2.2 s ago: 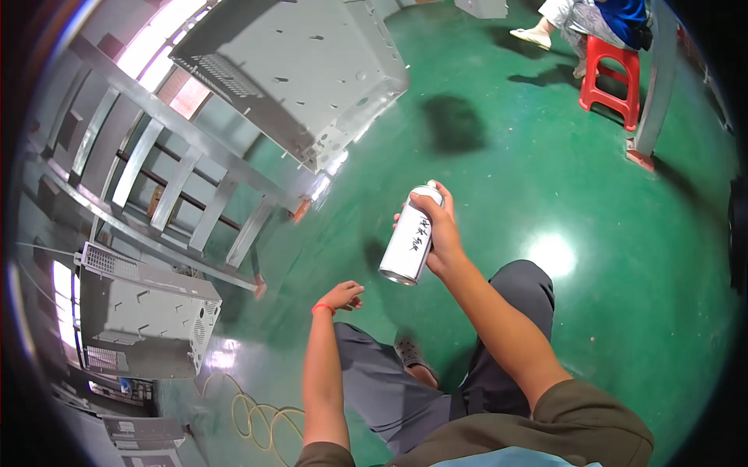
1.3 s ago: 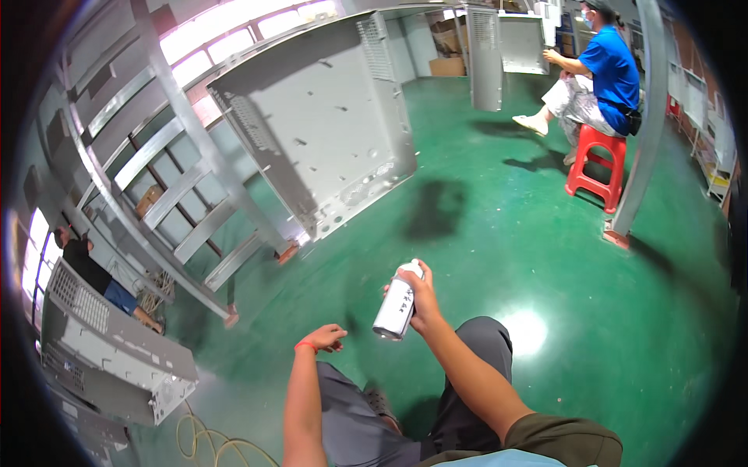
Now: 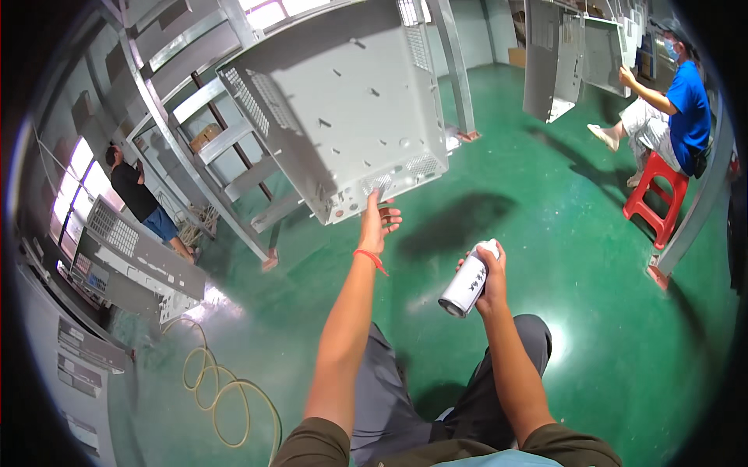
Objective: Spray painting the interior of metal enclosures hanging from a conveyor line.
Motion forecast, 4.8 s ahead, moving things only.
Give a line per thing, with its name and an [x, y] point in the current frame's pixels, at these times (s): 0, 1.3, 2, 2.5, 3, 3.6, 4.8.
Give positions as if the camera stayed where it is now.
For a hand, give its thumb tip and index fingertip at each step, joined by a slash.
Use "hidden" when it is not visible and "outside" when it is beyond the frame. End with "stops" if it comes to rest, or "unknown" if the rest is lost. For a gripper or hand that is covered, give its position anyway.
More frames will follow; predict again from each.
white spray paint can: [469, 280] [412, 38] [267, 126] [295, 105] [516, 177] [524, 195] [539, 182]
gray vented metal enclosure: [339, 111] [329, 98] [337, 83] [348, 65] [435, 49] stops
left hand: [377, 194]/[392, 206] [394, 201]/[411, 213] [386, 209]/[402, 209] [388, 207]/[403, 209] [392, 225]/[397, 234] [436, 270]/[428, 275] [457, 260]/[451, 259]
right hand: [480, 248]/[491, 239] [396, 45]/[411, 3] [241, 140]/[236, 74] [264, 115]/[269, 52] [504, 165]/[513, 138] [541, 169]/[543, 170] [547, 156]/[549, 158]

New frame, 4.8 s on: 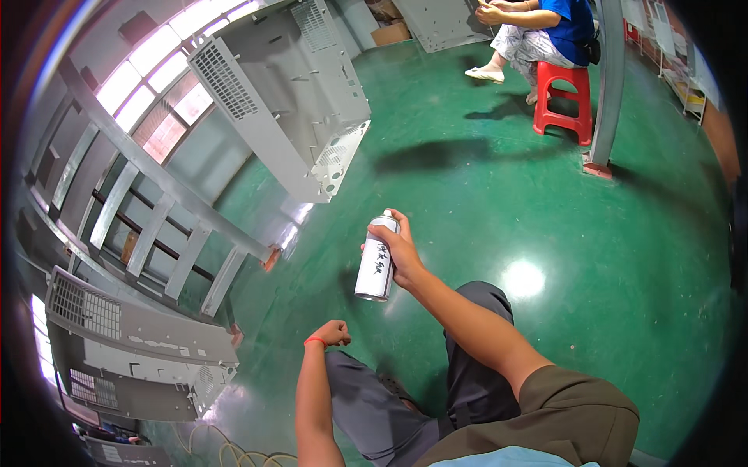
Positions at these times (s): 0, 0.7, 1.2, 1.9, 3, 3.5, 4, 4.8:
white spray paint can: [378, 257] [394, 242] [402, 232] [420, 170] [364, 52] [435, 154] [438, 140] [286, 88]
left hand: [351, 333]/[345, 336] [358, 316]/[358, 319] [365, 312]/[365, 314] [380, 293]/[377, 295] [386, 271]/[381, 278] [360, 170]/[371, 181] [340, 176]/[350, 181] [340, 209]/[349, 203]
right hand: [373, 227]/[387, 211] [388, 212]/[400, 197] [396, 203]/[406, 189] [403, 167]/[415, 132] [351, 54]/[357, 22] [421, 140]/[432, 117] [423, 133]/[427, 106] [268, 97]/[252, 48]

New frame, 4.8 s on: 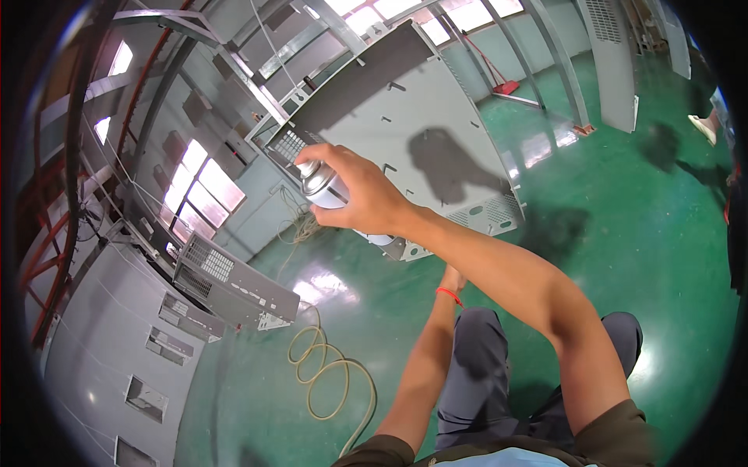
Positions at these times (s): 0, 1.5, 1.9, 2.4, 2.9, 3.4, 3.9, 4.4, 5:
white spray paint can: [339, 198] [600, 232] [601, 233] [603, 230] [611, 216] [615, 206] [617, 205] [630, 202] [645, 194]
gray vented metal enclosure: [397, 146] [442, 107] stops
left hand: [460, 243]/[474, 241] [505, 257]/[499, 257] [534, 276]/[529, 279] [537, 273]/[532, 276] [539, 268]/[535, 266] [544, 254]/[544, 255] [547, 253]/[547, 255] [558, 251]/[557, 251] [574, 239]/[574, 242]
right hand: [320, 206]/[308, 159] [606, 204]/[617, 201] [610, 202]/[618, 199] [609, 197]/[617, 194] [615, 185]/[622, 183] [617, 177]/[624, 174] [617, 176]/[625, 171] [631, 174]/[636, 168] [644, 166]/[647, 161]

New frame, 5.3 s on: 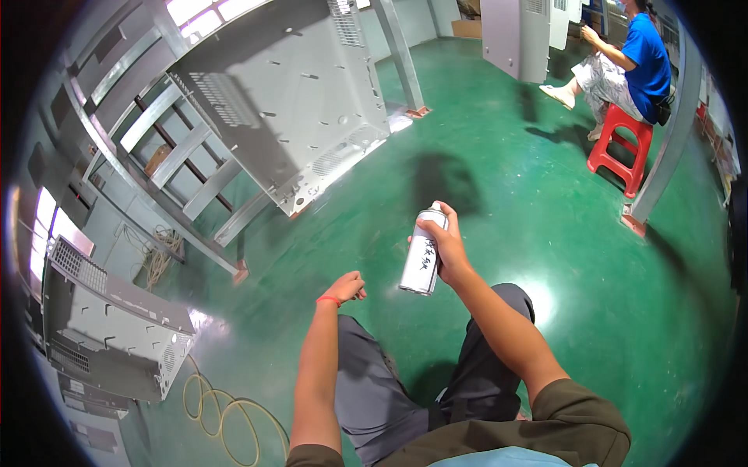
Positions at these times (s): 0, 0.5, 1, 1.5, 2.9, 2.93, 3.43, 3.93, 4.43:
white spray paint can: [424, 250] [366, 77] [360, 49] [401, 75] [262, 106] [271, 106] [475, 155] [495, 158] [493, 152]
gray vented metal enclosure: [280, 103] [280, 103] [280, 103] [297, 104] [307, 68] [312, 65] [355, 57] stops
left hand: [360, 283]/[359, 285] [371, 275]/[368, 274] [388, 250]/[382, 257] [357, 187]/[368, 192] [342, 196]/[355, 190] [344, 194]/[357, 188] [400, 226]/[392, 233] [420, 238]/[414, 243] [431, 234]/[424, 238]
right hand: [419, 221]/[435, 202] [352, 88]/[354, 47] [353, 55]/[351, 18] [375, 70]/[390, 21] [225, 114]/[232, 47] [234, 110]/[242, 45] [461, 146]/[462, 112] [502, 129]/[504, 132] [498, 124]/[500, 126]

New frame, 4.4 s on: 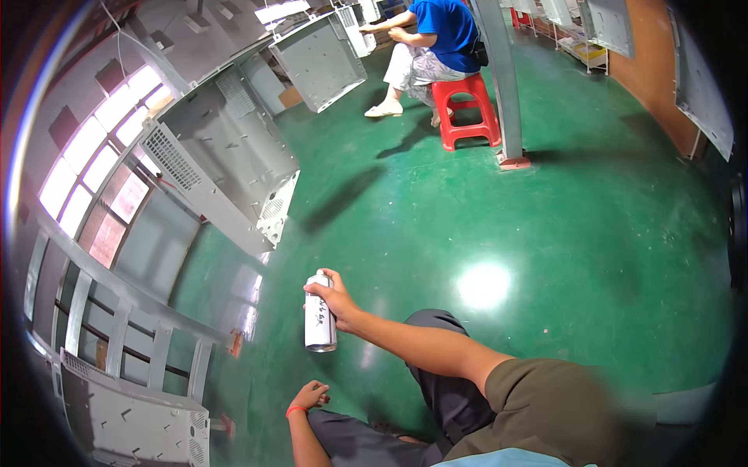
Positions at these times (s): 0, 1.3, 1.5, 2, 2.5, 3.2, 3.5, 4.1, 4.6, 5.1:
white spray paint can: [319, 313] [328, 302] [327, 305] [327, 305] [325, 302] [162, 207] [159, 219] [201, 255] [187, 279] [117, 342]
gray vented metal enclosure: [224, 158] [224, 158] [224, 158] [224, 158] [224, 158] [224, 158] [224, 158] [224, 158] [147, 299] [142, 289]
left hand: [328, 387]/[326, 390] [333, 381]/[330, 385] [332, 382]/[329, 387] [331, 382]/[329, 386] [333, 380]/[330, 384] [336, 372]/[336, 373] [335, 375]/[335, 377] [257, 309]/[264, 307] [245, 305]/[256, 299] [252, 332]/[256, 320]
right hand: [305, 287]/[318, 271] [313, 277]/[325, 261] [311, 280]/[323, 263] [310, 279]/[322, 262] [307, 283]/[317, 257] [165, 214]/[142, 194] [160, 224]/[139, 205] [183, 255]/[170, 219] [169, 284]/[152, 236] [110, 362]/[80, 316]

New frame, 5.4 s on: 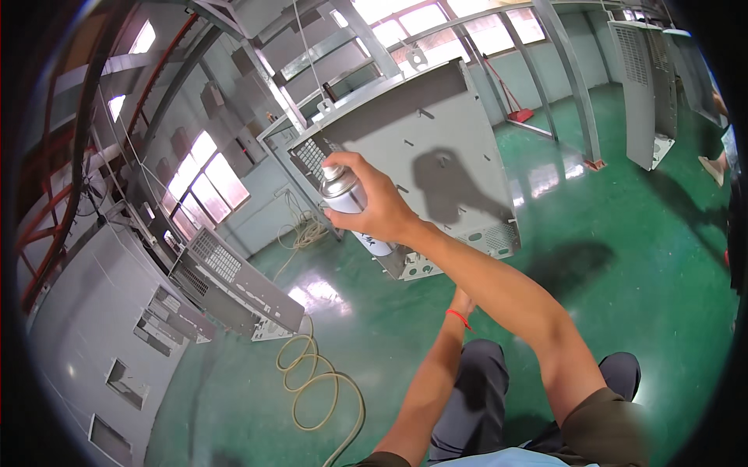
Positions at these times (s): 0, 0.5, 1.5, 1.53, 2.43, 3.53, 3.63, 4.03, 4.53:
white spray paint can: [353, 209] [343, 209] [631, 260] [635, 259] [654, 240] [668, 251] [686, 252] hidden hidden
gray vented metal enclosure: [411, 169] [415, 170] [538, 132] [538, 132] [538, 132] hidden hidden hidden hidden
left hand: [472, 269]/[482, 264] [474, 270]/[486, 264] [560, 314]/[553, 310] [564, 316]/[557, 312] [586, 309]/[580, 304] [625, 328]/[624, 321] [624, 327]/[622, 322] [653, 343]/[646, 339] unknown
right hand: [331, 210]/[329, 162] [325, 215]/[319, 168] [651, 228]/[652, 229] [652, 228]/[653, 227] [641, 236]/[658, 198] [664, 262]/[672, 239] [682, 258]/[693, 248] unknown

